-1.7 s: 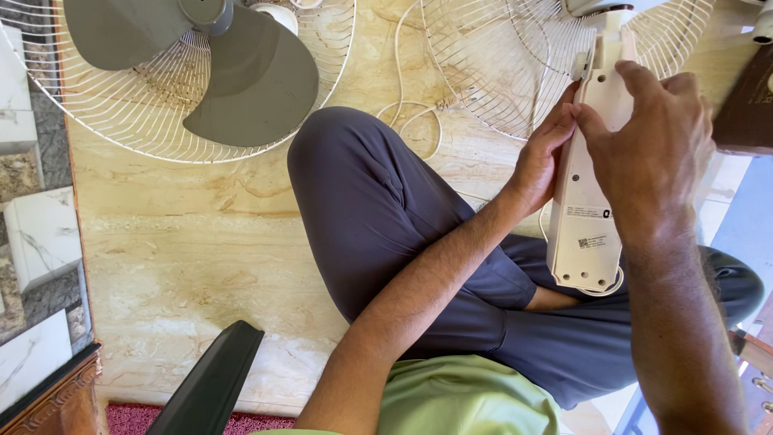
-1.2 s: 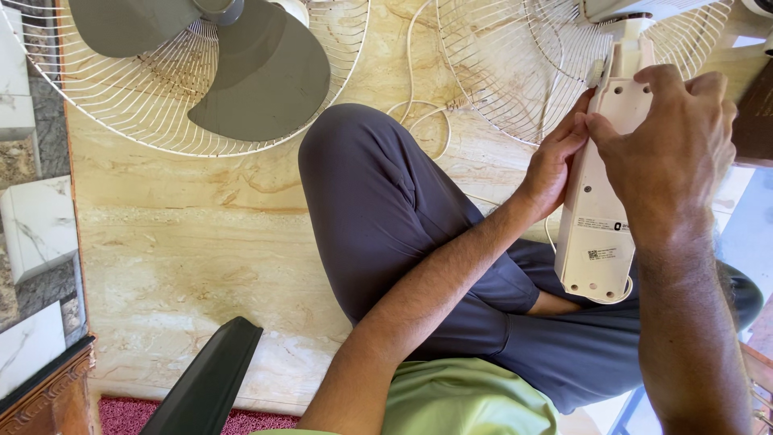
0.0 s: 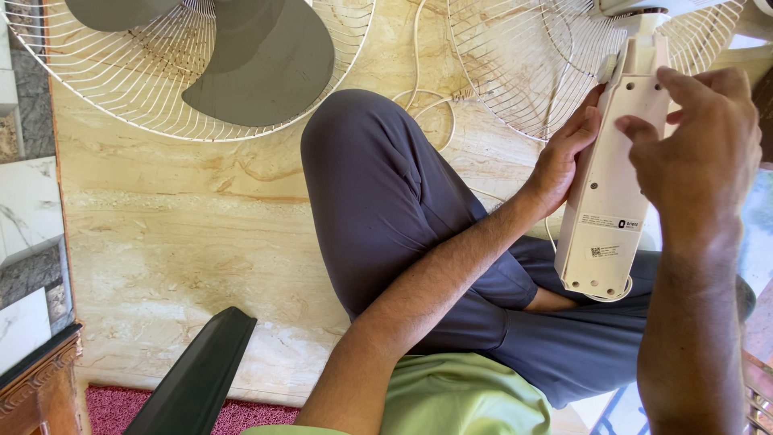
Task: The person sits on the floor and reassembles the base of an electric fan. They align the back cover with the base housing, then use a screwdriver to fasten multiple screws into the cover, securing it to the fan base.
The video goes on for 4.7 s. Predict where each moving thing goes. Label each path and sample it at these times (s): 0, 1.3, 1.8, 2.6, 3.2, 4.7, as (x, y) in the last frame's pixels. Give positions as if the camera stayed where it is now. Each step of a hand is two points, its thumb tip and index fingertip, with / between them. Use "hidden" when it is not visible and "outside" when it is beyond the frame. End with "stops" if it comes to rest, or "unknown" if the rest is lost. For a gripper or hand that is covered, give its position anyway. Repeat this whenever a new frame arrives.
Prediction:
left hand: (590, 109)/(606, 89) (620, 117)/(619, 81) (625, 114)/(632, 82) (649, 131)/(638, 96) (648, 131)/(637, 98) (647, 128)/(621, 100)
right hand: (627, 131)/(666, 85) (639, 195)/(673, 156) (592, 245)/(621, 198) (631, 230)/(724, 214) (579, 252)/(631, 214) (623, 221)/(677, 175)

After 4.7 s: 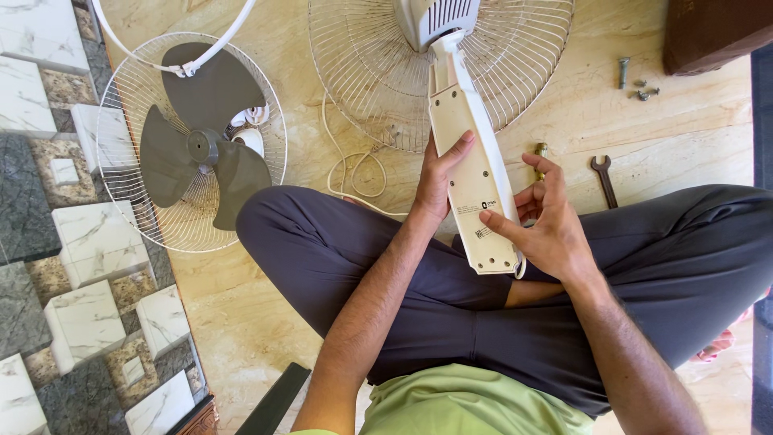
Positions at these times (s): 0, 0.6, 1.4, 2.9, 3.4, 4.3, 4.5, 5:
white fan body with cream back cover: (471, 179) (472, 179) (476, 188) (472, 195) (471, 193) (464, 190) (462, 191) (465, 186)
yellow-handled screwdriver: (540, 172) (540, 172) (553, 98) (449, 96) (453, 93) (436, 90) (430, 99) (432, 90)
right hand: (486, 217)/(530, 155) (620, 153)/(633, 140) (539, 115)/(554, 81) (425, 104)/(406, 98) (432, 100)/(430, 94) (407, 115)/(416, 100) (398, 118)/(405, 111) (405, 105)/(413, 95)

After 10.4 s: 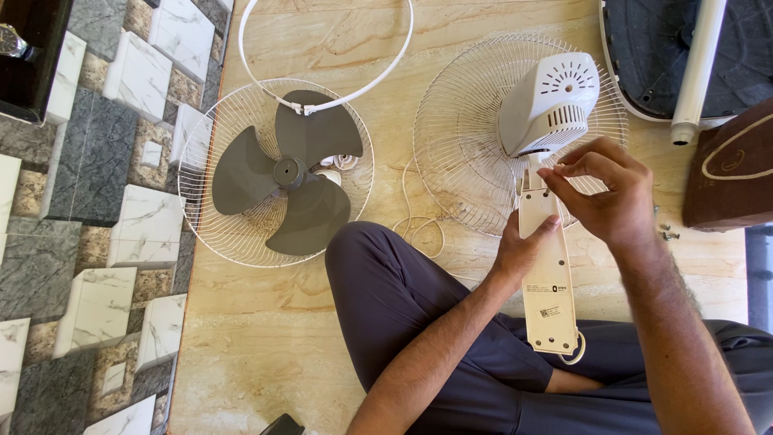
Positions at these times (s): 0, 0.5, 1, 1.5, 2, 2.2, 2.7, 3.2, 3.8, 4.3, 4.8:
yellow-handled screwdriver: (551, 178) (553, 179) (549, 181) (557, 180) (549, 180) (553, 180) (547, 181) (549, 179) (533, 184) (533, 183) (522, 183)
right hand: (545, 174)/(561, 172) (550, 170)/(563, 163) (544, 181)/(552, 172) (552, 165)/(579, 168) (545, 168)/(560, 169) (542, 167)/(566, 165) (540, 170)/(558, 169) (544, 160)/(563, 165) (538, 174)/(545, 170) (531, 175)/(545, 170) (529, 188)/(533, 187)

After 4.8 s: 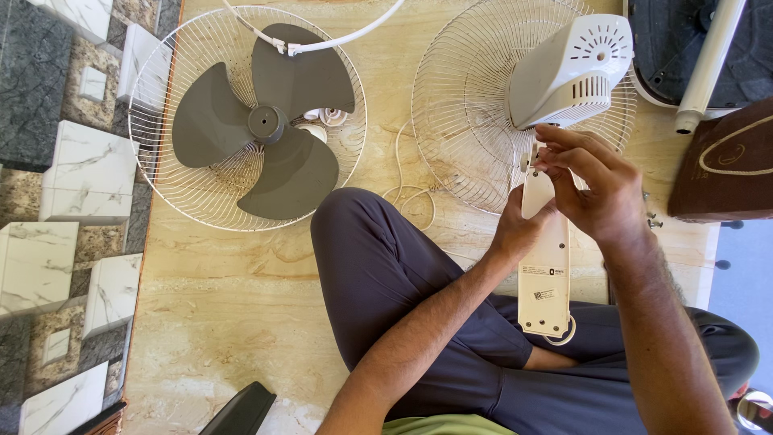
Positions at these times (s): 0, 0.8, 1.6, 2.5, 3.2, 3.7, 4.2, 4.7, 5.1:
left hand: (561, 199)/(558, 193) (559, 201)/(551, 189) (559, 200)/(544, 185) (559, 201)/(547, 188) (559, 202)/(545, 191) (560, 202)/(550, 192) (560, 201)/(551, 193) (561, 200)/(546, 188) (559, 201)/(543, 187)
right hand: (546, 166)/(553, 165) (526, 154)/(540, 152) (539, 164)/(552, 156) (541, 157)/(551, 155) (534, 155)/(553, 156) (538, 146)/(556, 150) (537, 145)/(554, 145) (537, 143)/(558, 149) (550, 150)/(555, 146)

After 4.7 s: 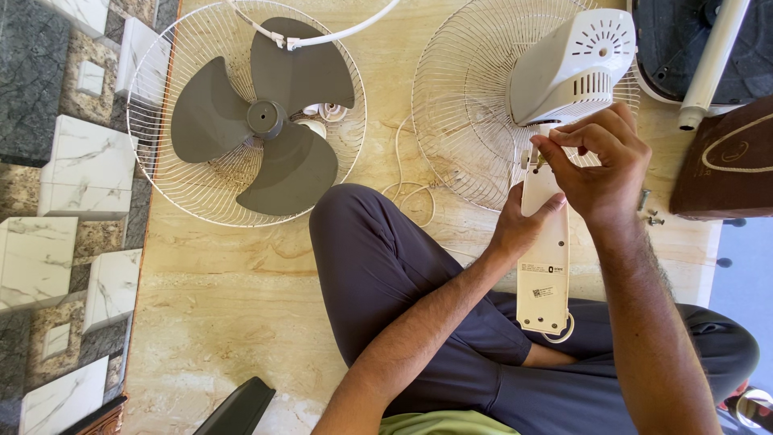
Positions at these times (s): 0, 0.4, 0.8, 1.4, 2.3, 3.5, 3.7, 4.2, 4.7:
yellow-handled screwdriver: (540, 156) (544, 152) (540, 157) (539, 152) (534, 157) (623, 243) (611, 240) (600, 240) (583, 241)
left hand: (561, 198)/(546, 186) (559, 199)/(543, 185) (560, 197)/(549, 187) (558, 198)/(544, 185) (557, 197)/(554, 189) (567, 226)/(550, 187) stops
right hand: (537, 140)/(559, 146) (551, 147)/(555, 144) (539, 141)/(558, 143) (536, 141)/(548, 139) (524, 136)/(547, 146) (639, 235)/(654, 250) (622, 234)/(637, 247) (591, 237)/(617, 246) (575, 239)/(593, 238)

